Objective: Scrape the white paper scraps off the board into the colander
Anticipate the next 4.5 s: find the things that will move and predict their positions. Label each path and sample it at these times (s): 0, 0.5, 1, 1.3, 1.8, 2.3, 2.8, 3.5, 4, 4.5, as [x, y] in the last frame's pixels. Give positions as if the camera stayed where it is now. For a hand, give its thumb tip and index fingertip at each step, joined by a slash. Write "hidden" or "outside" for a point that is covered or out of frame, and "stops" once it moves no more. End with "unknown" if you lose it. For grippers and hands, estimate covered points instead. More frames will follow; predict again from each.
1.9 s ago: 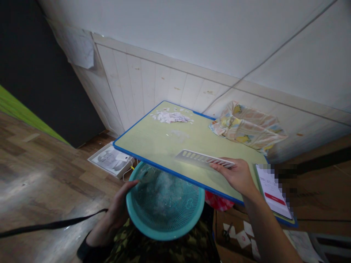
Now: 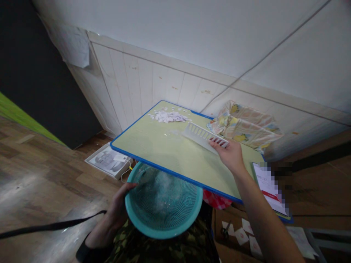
white slotted plastic scraper: [204, 137] [201, 141] [186, 134] [193, 128] [191, 130] [193, 129] [207, 133] [205, 133] [205, 132] [209, 132]
left hand: [138, 186]/[141, 187] [138, 184]/[143, 185] [138, 185]/[141, 186] [139, 185]/[143, 186] [141, 184]/[147, 183] stops
right hand: [209, 143]/[209, 144] [206, 145]/[206, 145] [193, 135]/[193, 135] [200, 128]/[201, 130] [197, 132]/[197, 133] [199, 131]/[200, 132] [215, 134]/[214, 130] [213, 134]/[213, 132] [213, 133]/[213, 132] [217, 134]/[215, 130]

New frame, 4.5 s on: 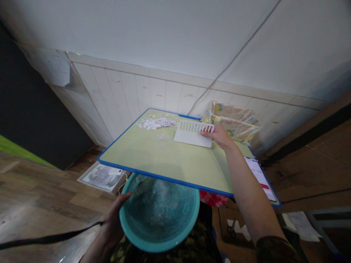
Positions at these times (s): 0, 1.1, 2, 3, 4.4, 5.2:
white slotted plastic scraper: [194, 134] [187, 136] [188, 137] [189, 138] [194, 158] [193, 172]
left hand: [134, 195]/[140, 191] [133, 196]/[140, 191] [133, 196]/[139, 197] [134, 196]/[139, 198] [130, 197]/[135, 197] [130, 196]/[136, 197]
right hand: [201, 134]/[201, 131] [194, 137]/[195, 136] [195, 139]/[195, 136] [197, 138]/[197, 136] [200, 161]/[199, 160] [200, 176]/[199, 176]

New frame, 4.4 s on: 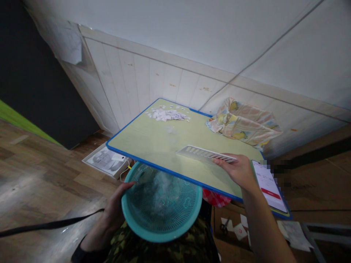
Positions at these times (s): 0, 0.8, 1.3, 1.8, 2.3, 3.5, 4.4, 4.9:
white slotted plastic scraper: [206, 156] [205, 171] [208, 168] [195, 160] [197, 164] [205, 178] [199, 180] [195, 143]
right hand: [213, 161]/[211, 159] [212, 176]/[210, 175] [214, 172]/[212, 171] [201, 165]/[199, 162] [203, 168]/[200, 166] [214, 181]/[210, 181] [206, 185]/[200, 184] [201, 148]/[201, 147]

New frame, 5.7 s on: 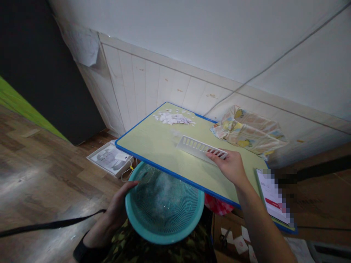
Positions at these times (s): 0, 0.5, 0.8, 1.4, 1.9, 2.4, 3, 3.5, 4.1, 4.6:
white slotted plastic scraper: [201, 150] [205, 151] [206, 149] [274, 153] [203, 141] [202, 150] [204, 153] [207, 160] [211, 159] [207, 158]
right hand: [207, 153]/[207, 154] [211, 154]/[210, 154] [215, 153]/[213, 151] [281, 160]/[281, 161] [209, 145]/[208, 145] [208, 154]/[207, 153] [210, 157]/[207, 155] [215, 164]/[212, 162] [217, 162]/[214, 161] [213, 162]/[210, 160]

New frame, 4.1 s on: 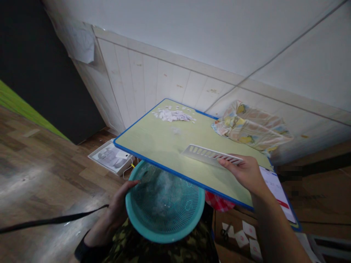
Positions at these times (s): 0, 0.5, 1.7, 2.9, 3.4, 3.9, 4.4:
white slotted plastic scraper: [212, 157] [208, 156] [211, 171] [211, 166] [208, 157] [210, 159] [212, 156]
right hand: [218, 159]/[215, 158] [215, 160]/[211, 158] [221, 177]/[216, 177] [218, 171]/[214, 170] [214, 162]/[211, 160] [216, 163]/[213, 162] [216, 161]/[214, 159]

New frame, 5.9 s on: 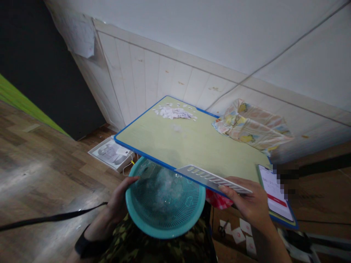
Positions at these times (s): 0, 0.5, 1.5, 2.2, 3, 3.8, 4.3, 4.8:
white slotted plastic scraper: [213, 180] [208, 178] [197, 139] [205, 143] [206, 158] [212, 158] [203, 162] [208, 159]
right hand: [221, 186]/[215, 186] [213, 183]/[205, 180] [202, 142]/[201, 142] [210, 147]/[208, 147] [214, 163]/[211, 161] [217, 164]/[214, 163] [209, 166]/[205, 164] [214, 163]/[212, 162]

